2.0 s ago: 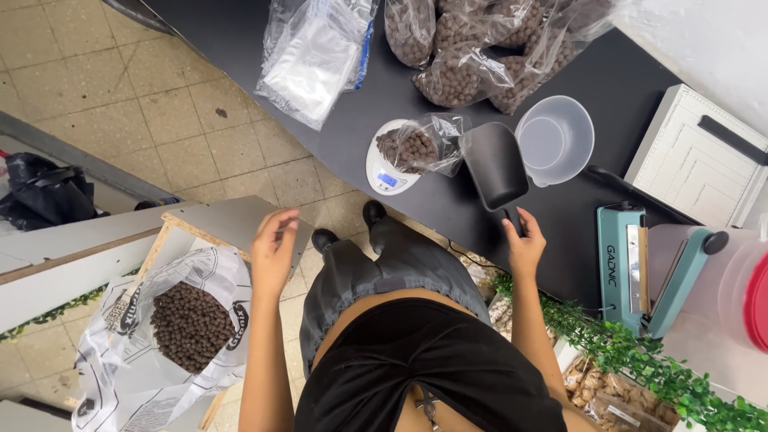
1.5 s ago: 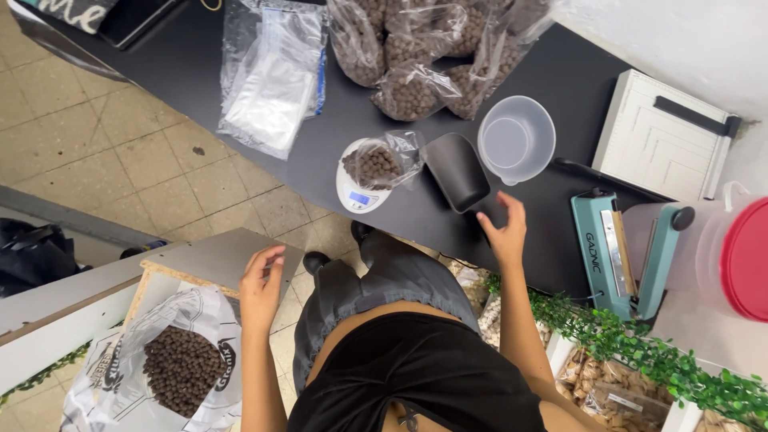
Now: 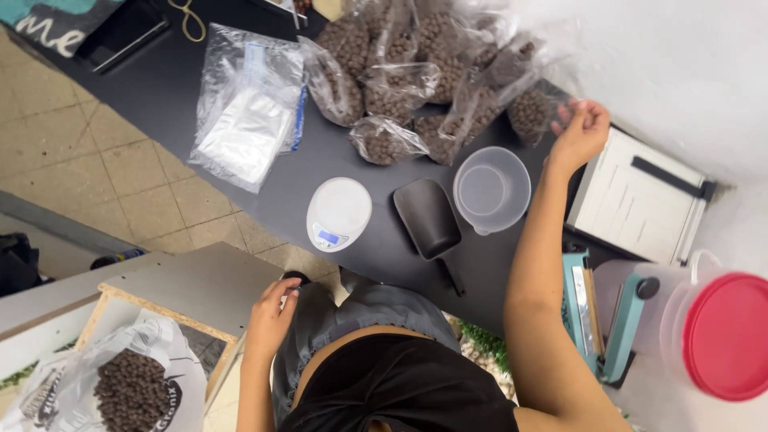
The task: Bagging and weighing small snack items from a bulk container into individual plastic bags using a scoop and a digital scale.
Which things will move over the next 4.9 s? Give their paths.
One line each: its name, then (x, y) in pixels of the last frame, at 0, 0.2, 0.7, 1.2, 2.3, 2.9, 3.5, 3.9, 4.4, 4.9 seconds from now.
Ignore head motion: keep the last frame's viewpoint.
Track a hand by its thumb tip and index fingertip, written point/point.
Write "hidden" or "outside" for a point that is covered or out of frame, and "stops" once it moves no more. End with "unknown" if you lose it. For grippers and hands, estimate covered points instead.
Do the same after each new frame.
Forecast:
small clear plastic bag: hidden hidden hidden hidden (283, 93) (287, 60) (231, 194) (236, 329) stops
pack of empty clear plastic bags: (250, 110) (250, 110) (250, 110) (261, 91) (259, 95) (255, 106) (245, 102) stops
left hand: (293, 293)/(301, 282) (290, 300)/(296, 288) (265, 340)/(266, 327) (261, 367)/(260, 349) (260, 361)/(259, 341) (263, 354)/(261, 336) (227, 340)/(228, 316) (163, 348)/(169, 307) (168, 355)/(156, 337) (210, 362)/(199, 331)
right hand: (584, 103)/(582, 105) (574, 107)/(584, 107) (290, 148)/(280, 135) (257, 79)/(251, 45) (286, 80)/(273, 80) (303, 30)/(288, 25) (219, 182)/(214, 171) (262, 298)/(241, 290) (274, 286)/(242, 283) (246, 288)/(223, 303)

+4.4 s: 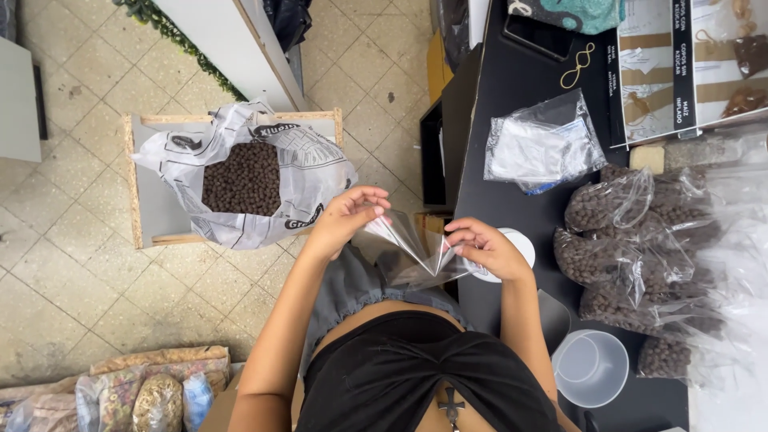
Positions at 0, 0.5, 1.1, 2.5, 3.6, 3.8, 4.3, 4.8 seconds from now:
small clear plastic bag: (414, 248) (411, 243) (394, 247) (392, 233) (375, 223) (356, 232) (331, 238) (352, 217)
left hand: (383, 210)/(386, 193) (379, 240)/(384, 215) (366, 220)/(353, 229) (375, 223)/(388, 219) (373, 228)/(367, 225) (345, 236)/(349, 224) (316, 239)/(312, 218) (352, 234)/(357, 226)
right hand: (456, 253)/(447, 228) (455, 235)/(440, 226) (451, 227)/(446, 211) (413, 230)/(410, 216) (386, 224)/(391, 209) (380, 219)/(376, 204) (363, 239)/(349, 227) (361, 238)/(354, 217)

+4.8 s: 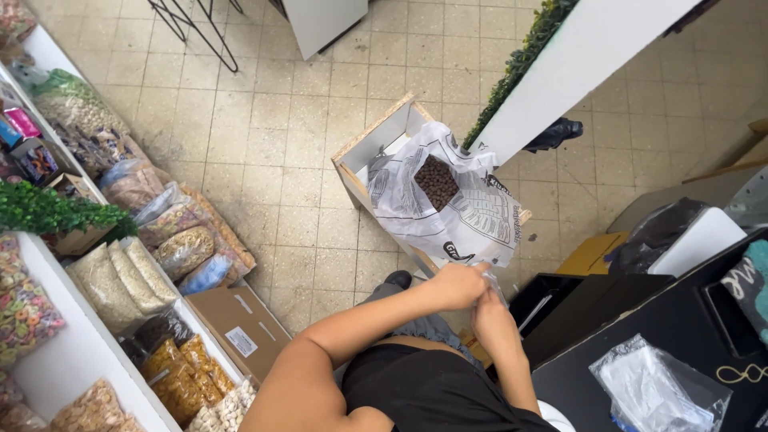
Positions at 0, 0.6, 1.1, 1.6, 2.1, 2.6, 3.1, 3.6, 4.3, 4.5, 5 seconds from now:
small clear plastic bag: (490, 282) (477, 300) (456, 303) (453, 312) (459, 325) (556, 378) (563, 388) stops
left hand: (471, 291)/(476, 290) (474, 280)/(480, 281) (484, 297)/(493, 307) (491, 317)/(500, 325) (508, 336)/(507, 342) (601, 411)/(597, 423) (625, 414)/(628, 417) outside outside outside outside
right hand: (472, 300)/(480, 283) (497, 338)/(490, 327) outside outside outside outside outside outside outside outside outside

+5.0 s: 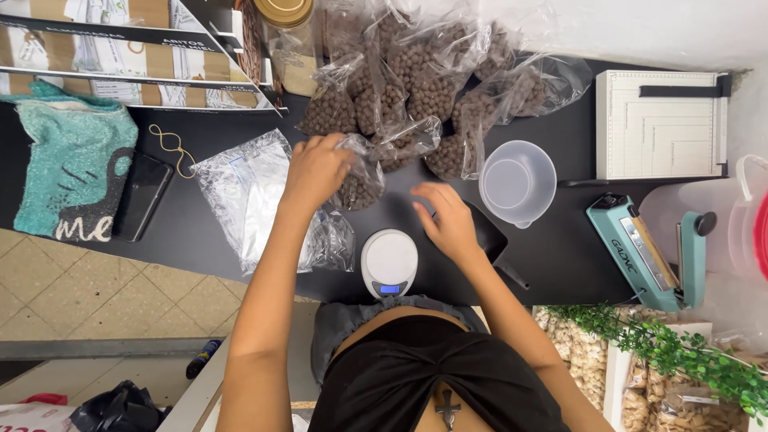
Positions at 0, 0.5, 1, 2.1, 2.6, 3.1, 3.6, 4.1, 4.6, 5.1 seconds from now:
left hand: (347, 167)/(351, 162) (333, 117)/(337, 113) (351, 122)/(356, 113) (445, 62)/(443, 34) (412, 63)/(412, 65) (407, 49)/(409, 52) (426, 48)/(432, 38) (466, 57)/(488, 30) (462, 40)/(486, 20) (477, 43)/(471, 43)
right hand: (416, 203)/(412, 193) (464, 249)/(461, 241) (504, 254)/(500, 248) (554, 252)/(549, 249) (554, 251)/(548, 249) (554, 252)/(548, 249) (554, 252)/(548, 249) (564, 240)/(543, 249) stops

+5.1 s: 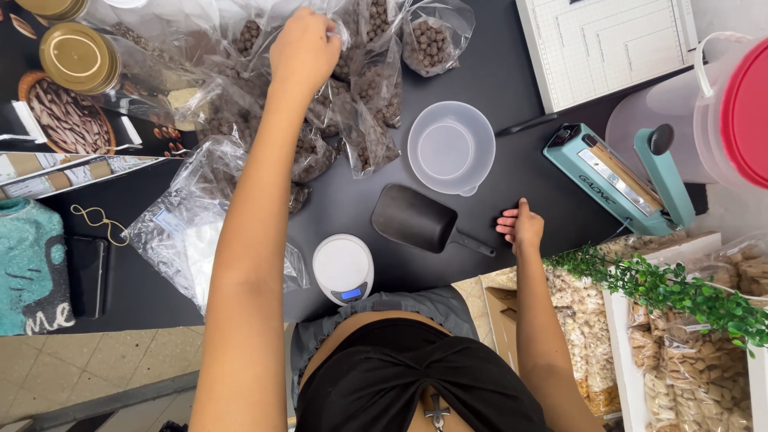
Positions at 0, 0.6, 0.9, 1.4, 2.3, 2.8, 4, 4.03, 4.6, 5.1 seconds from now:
black plastic scoop: (421, 221) (421, 221) (421, 221) (421, 221) (421, 221) (421, 221) (280, 371) (278, 387) hidden hidden
small clear plastic bag: (295, 266) (295, 266) (295, 266) (295, 266) (295, 266) (295, 266) outside outside outside outside
left hand: (331, 33)/(331, 32) (363, 64)/(362, 57) (367, 94)/(366, 85) (351, 101)/(349, 91) (443, 95)/(415, 99) (244, 278)/(201, 275) outside outside outside outside
right hand: (523, 198)/(503, 213) (521, 199)/(502, 214) (520, 199)/(502, 214) (520, 200)/(501, 214) (518, 202)/(500, 216) (496, 213)/(490, 213) (310, 357)/(297, 343) (307, 372)/(293, 360) (277, 428)/(281, 423) outside/(299, 431)

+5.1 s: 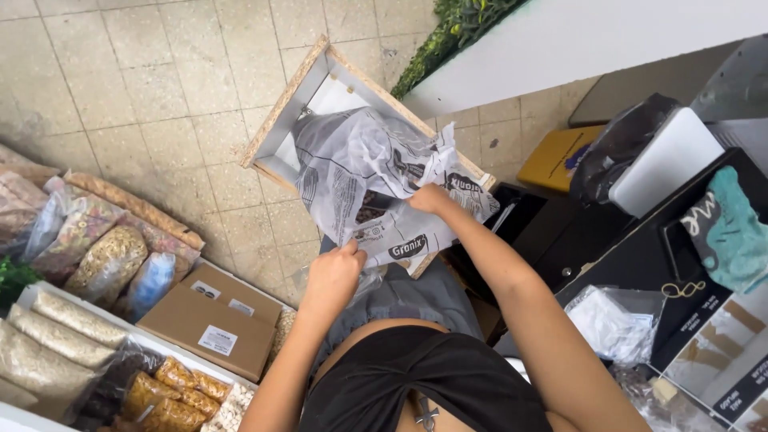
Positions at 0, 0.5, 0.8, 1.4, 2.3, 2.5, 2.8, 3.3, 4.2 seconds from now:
black plastic scoop: hidden (391, 194) (391, 196) (409, 191) (432, 224) (429, 227) (427, 231) (442, 231) (380, 198)
small clear plastic bag: (367, 283) (385, 289) (438, 292) (373, 209) (381, 209) (381, 212) (381, 216) (382, 217) (349, 187)
left hand: (349, 262)/(355, 268) (363, 268)/(372, 262) (418, 270)/(424, 268) (368, 223)/(370, 225) (373, 209)/(375, 199) (371, 217)/(374, 202) (370, 221)/(374, 205) (360, 231)/(369, 209) (351, 186)/(353, 192)
right hand: (407, 199)/(414, 199) (388, 199)/(392, 187) (411, 204)/(419, 183) (443, 203)/(446, 181) (473, 251)/(475, 228) (468, 255)/(470, 232) (467, 259)/(467, 236) (486, 264)/(493, 239) (396, 206)/(390, 190)

